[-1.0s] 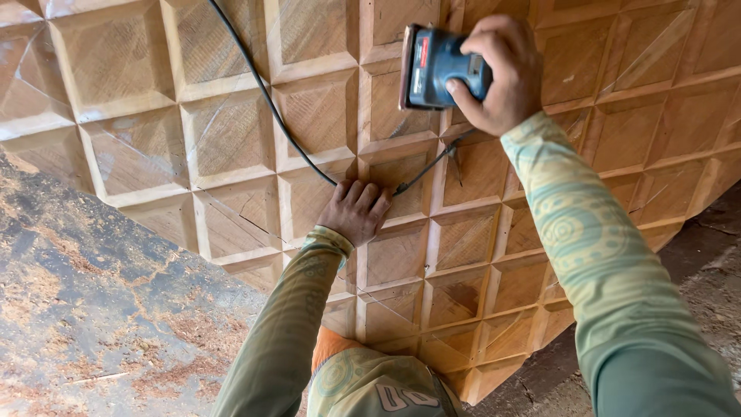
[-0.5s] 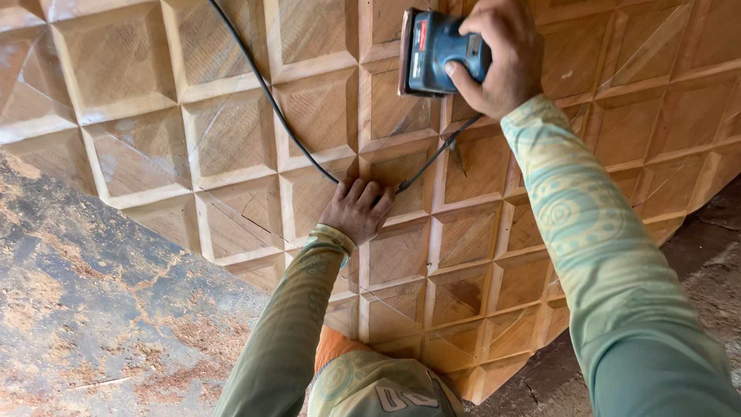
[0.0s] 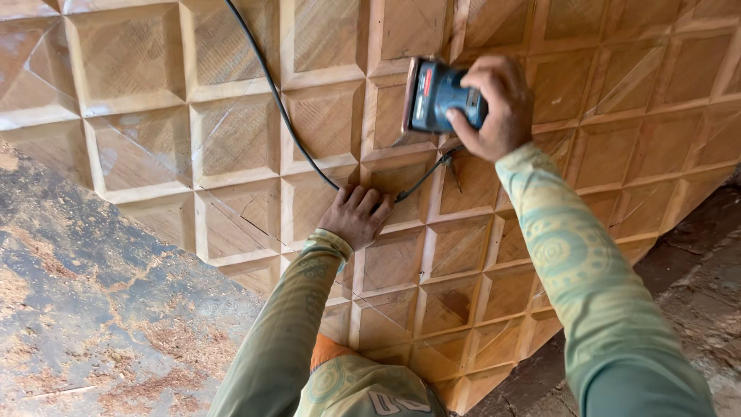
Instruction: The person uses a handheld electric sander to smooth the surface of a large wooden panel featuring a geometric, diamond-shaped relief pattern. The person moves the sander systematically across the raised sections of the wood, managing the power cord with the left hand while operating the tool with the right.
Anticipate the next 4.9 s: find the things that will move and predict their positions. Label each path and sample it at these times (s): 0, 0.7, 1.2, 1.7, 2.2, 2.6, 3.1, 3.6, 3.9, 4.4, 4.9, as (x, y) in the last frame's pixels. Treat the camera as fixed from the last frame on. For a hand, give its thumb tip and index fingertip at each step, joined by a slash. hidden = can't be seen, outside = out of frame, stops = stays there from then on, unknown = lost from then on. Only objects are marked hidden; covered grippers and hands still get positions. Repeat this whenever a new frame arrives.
blue electric palm sander: (446, 97) (454, 121) (443, 128) (444, 125) (450, 103) (442, 140) (440, 99) (435, 106) (437, 113) (433, 180) (436, 193)
black power cord: (321, 173) (341, 171) (346, 173) (346, 172) (340, 174) (340, 172) (338, 170) (339, 170) (339, 170) (338, 171) (335, 200)
left hand: (379, 216)/(386, 197) (385, 228)/(395, 206) (386, 228)/(398, 207) (387, 229)/(399, 207) (384, 228)/(393, 199) (384, 228)/(391, 204) (385, 224)/(391, 194) (385, 226)/(391, 197) (385, 225)/(389, 197) (379, 231)/(379, 214) (382, 252)/(377, 243)
right hand: (451, 103)/(468, 82) (459, 145)/(455, 103) (444, 149)/(435, 112) (445, 145)/(433, 102) (443, 119)/(435, 71) (432, 151)/(419, 116) (432, 97)/(417, 72) (428, 112)/(412, 78) (429, 124)/(416, 90) (415, 182)/(408, 166) (423, 193)/(414, 178)

